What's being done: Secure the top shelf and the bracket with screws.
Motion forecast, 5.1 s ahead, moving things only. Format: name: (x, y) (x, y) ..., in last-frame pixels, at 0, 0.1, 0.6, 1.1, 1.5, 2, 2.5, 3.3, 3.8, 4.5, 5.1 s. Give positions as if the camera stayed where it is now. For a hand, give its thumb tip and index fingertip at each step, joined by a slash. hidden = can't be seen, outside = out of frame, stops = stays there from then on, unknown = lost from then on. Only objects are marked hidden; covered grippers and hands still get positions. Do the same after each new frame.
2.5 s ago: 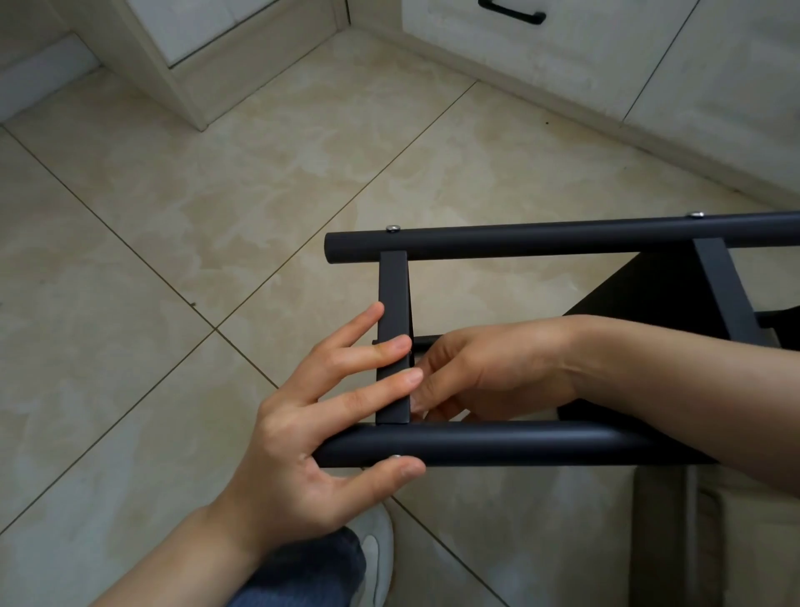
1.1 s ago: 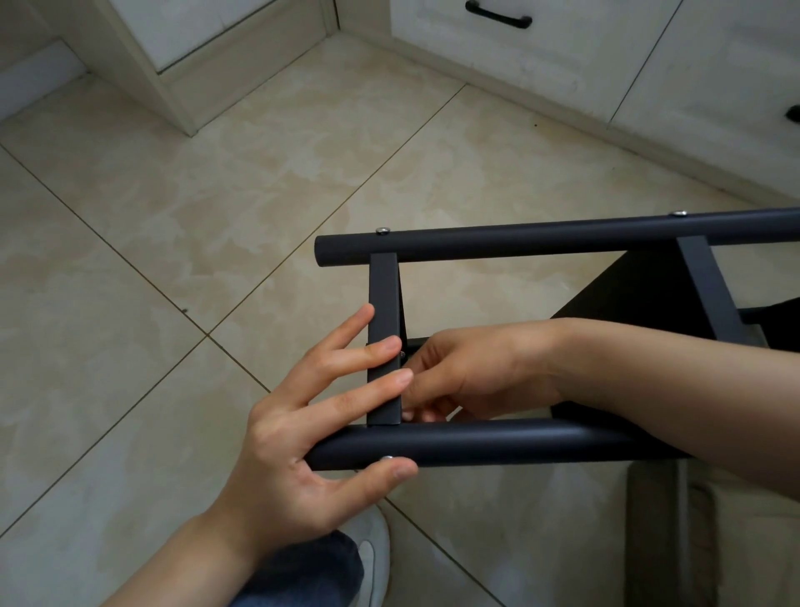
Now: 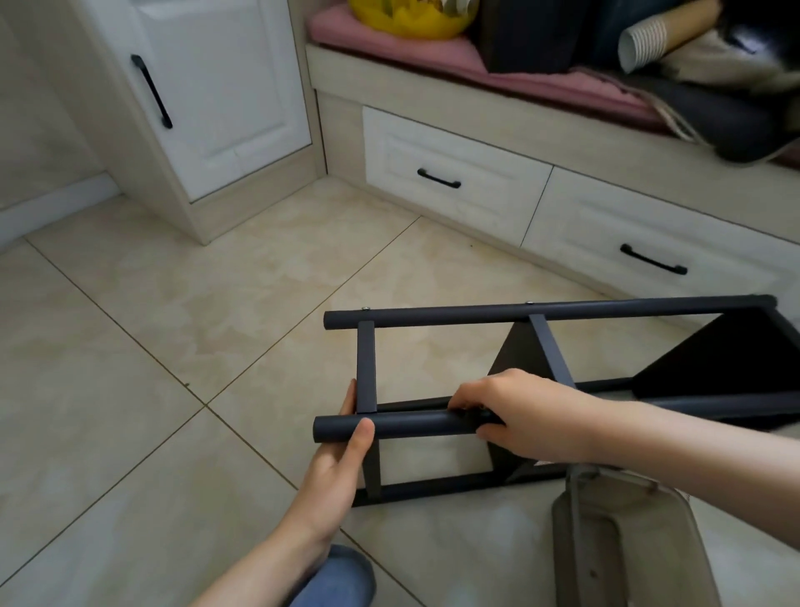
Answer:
black three-tier shelf rack: (538, 388) (542, 383) (555, 371) (545, 301) (495, 251) (438, 202) (478, 226) (539, 297) (603, 279) (619, 302) (594, 311)
left hand: (367, 424)/(358, 382) (364, 418)/(355, 380) (377, 370)/(366, 343) (388, 182)/(372, 191) (407, 12)/(373, 24) outside outside outside outside (516, 232)/(530, 183) (509, 312)/(525, 292)
right hand: (472, 425)/(445, 407) (476, 420)/(449, 399) (513, 382)/(490, 366) (527, 275)/(503, 250) (526, 184)/(503, 158) (530, 162)/(513, 122) (588, 204)/(578, 196) (653, 151)/(652, 129) (727, 171)/(740, 149) (740, 268)/(773, 240) (712, 317)/(723, 290)

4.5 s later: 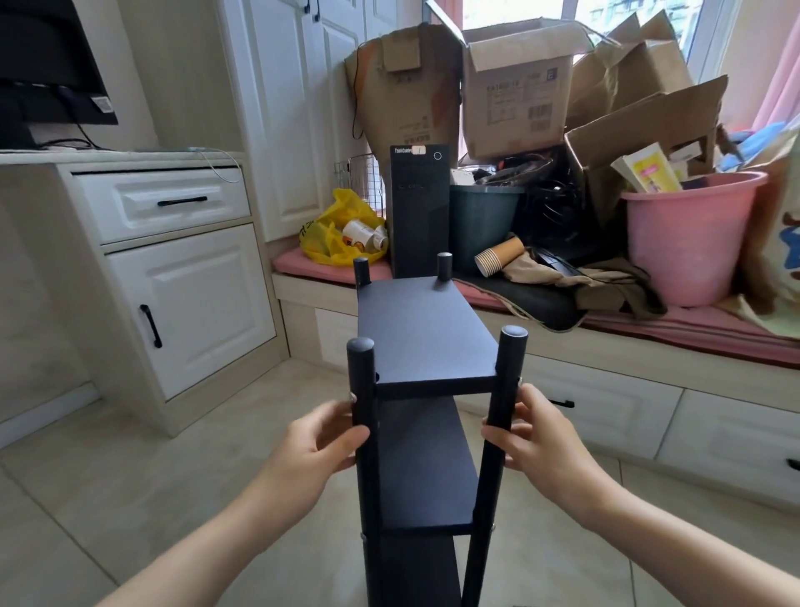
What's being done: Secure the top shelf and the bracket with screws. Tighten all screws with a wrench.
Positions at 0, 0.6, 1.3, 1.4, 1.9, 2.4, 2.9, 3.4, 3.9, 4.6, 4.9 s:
black three-tier shelf rack: (422, 461) (422, 466) (416, 460) (412, 460) (393, 460) (393, 455) (415, 456) (433, 471) (445, 476) (464, 487) (464, 486)
left hand: (359, 429)/(365, 402) (373, 475)/(383, 460) (362, 435)/(371, 411) (357, 417)/(364, 396) (332, 404)/(326, 385) (465, 483)/(457, 448) (479, 474)/(473, 422) (473, 472)/(467, 426) (473, 462)/(466, 419) (489, 475)/(483, 420) (490, 472)/(482, 418)
right hand: (485, 430)/(493, 414) (490, 459)/(485, 443) (480, 429)/(477, 419) (475, 423)/(472, 415) (457, 388)/(459, 354) (454, 384)/(456, 352) (463, 356)/(462, 327) (498, 369)/(487, 362) (550, 605)/outside outside outside

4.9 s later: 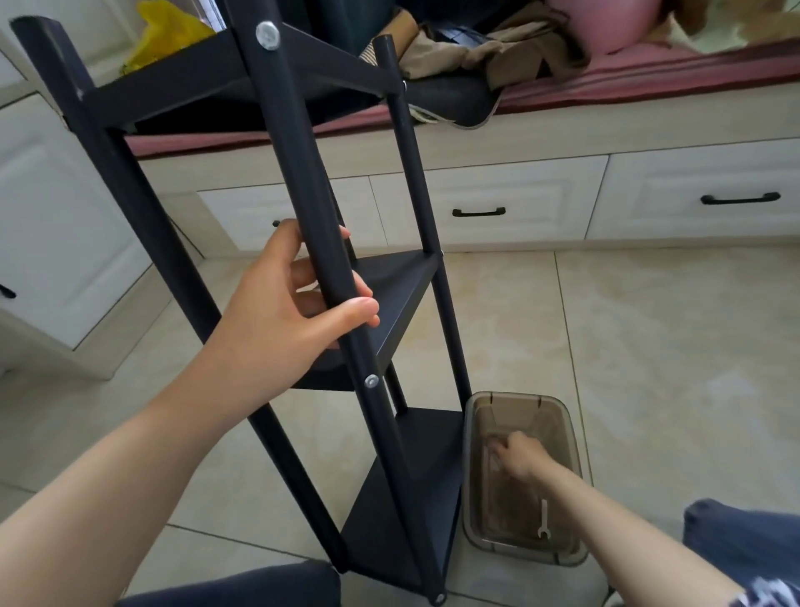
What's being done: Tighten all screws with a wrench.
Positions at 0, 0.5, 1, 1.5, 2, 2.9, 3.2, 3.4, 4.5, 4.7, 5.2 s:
black three-tier shelf rack: (350, 325) (355, 320) (361, 320) (359, 317) (359, 312) (324, 317) (320, 319) (319, 318) (279, 319) (284, 322) (323, 333)
small silver wrench: (544, 518) hidden hidden hidden hidden hidden (485, 343) (455, 321) (370, 226) (371, 216) (369, 170)
left hand: (378, 299)/(351, 237) (380, 295)/(356, 239) (393, 299)/(364, 242) (387, 293)/(361, 247) (385, 291)/(360, 244) (343, 281)/(324, 234) (337, 284)/(316, 237) (329, 287)/(315, 256) (233, 244)/(226, 240) (253, 253)/(245, 251) (307, 274)/(300, 262)
right hand: (496, 442)/(502, 461) (532, 482)/(524, 479) (536, 477)/(533, 471) (540, 476)/(535, 468) (534, 473)/(527, 475) (512, 393)/(501, 395) (494, 318)/(474, 328) (472, 297)/(447, 309) (400, 247)/(392, 257) (396, 242)/(391, 253) (389, 210)/(382, 223)

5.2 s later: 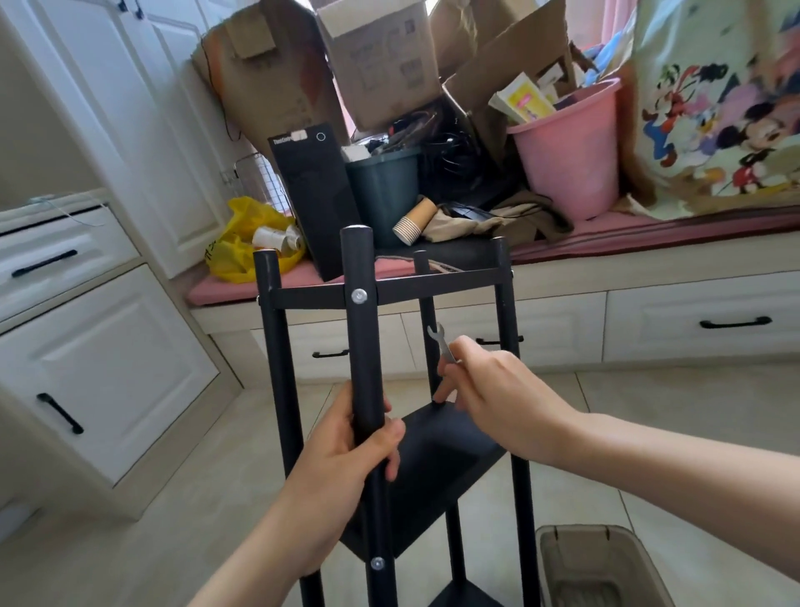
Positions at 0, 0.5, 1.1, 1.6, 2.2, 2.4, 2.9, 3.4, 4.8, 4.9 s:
black three-tier shelf rack: (412, 469) (437, 470) (422, 463) (418, 471) (416, 472) (415, 472) (417, 472) stops
small silver wrench: (444, 348) (437, 346) (399, 332) (373, 330) (367, 320) (364, 315) stops
left hand: (399, 421)/(394, 412) (405, 394)/(411, 384) (392, 387)/(393, 388) (389, 409)/(378, 392) (381, 410)/(371, 391) (383, 411)/(373, 393) (381, 410)/(371, 392) (381, 413)/(372, 394) (373, 413)/(361, 406) (372, 414)/(359, 405)
right hand: (448, 366)/(444, 376) (443, 358)/(430, 386) (397, 343)/(386, 368) (371, 352)/(362, 364) (364, 342)/(355, 350) (360, 340)/(353, 345) (355, 331)/(352, 345) (355, 325)/(347, 345) (359, 326)/(356, 356) (358, 322)/(353, 350)

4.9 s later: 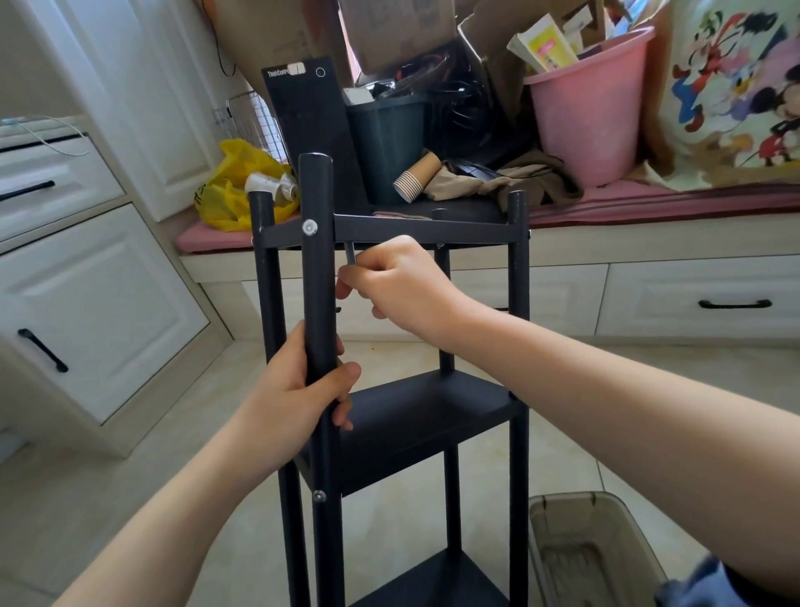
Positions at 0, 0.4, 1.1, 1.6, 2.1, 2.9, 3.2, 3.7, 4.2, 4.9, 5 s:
small silver wrench: (350, 254) (340, 253) (343, 250) (354, 260) (352, 255) (345, 252) (353, 264) (347, 256) (340, 253) (359, 264) (375, 274)
right hand: (345, 266)/(338, 296) (331, 265)/(329, 287) (339, 261)/(335, 293) (347, 281)/(346, 304) (346, 267)/(338, 287) (343, 264)/(338, 298) (349, 283)/(346, 312) (341, 276)/(338, 300) (333, 262)/(341, 291) (353, 278)/(342, 298) (363, 287)/(357, 317)

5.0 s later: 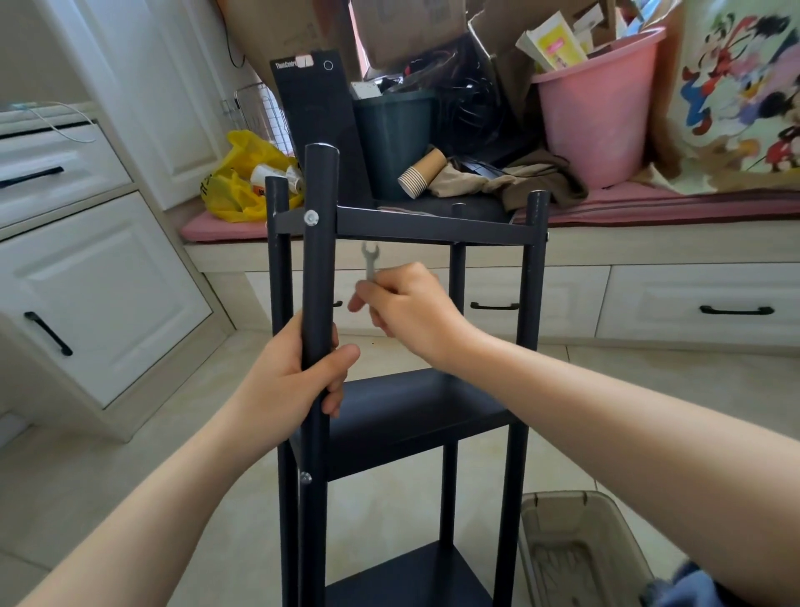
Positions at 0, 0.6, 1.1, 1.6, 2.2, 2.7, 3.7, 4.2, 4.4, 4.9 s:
black three-tier shelf rack: (398, 417) (389, 420) (378, 416) (365, 403) (354, 408) (363, 409) (362, 425) (402, 430) (404, 425) (399, 423)
small silver wrench: (371, 267) (524, 275) (503, 275) (473, 248) (417, 260) (413, 264) (356, 261) (362, 242) (387, 235) (384, 255)
left hand: (352, 343)/(332, 348) (330, 330)/(302, 350) (307, 329)/(281, 347) (252, 313)/(245, 334) (219, 327)/(215, 335) (251, 355)/(215, 326) (429, 366)/(404, 382) (410, 344)/(393, 368) (394, 334)/(379, 357) (381, 340)/(363, 364)
right hand: (359, 279)/(352, 308) (523, 288)/(509, 319) (488, 299)/(474, 313) (462, 266)/(459, 297) (406, 282)/(399, 321) (400, 284)/(387, 317) (346, 285)/(336, 322) (357, 269)/(340, 302) (380, 259)/(366, 298) (385, 271)/(373, 309)

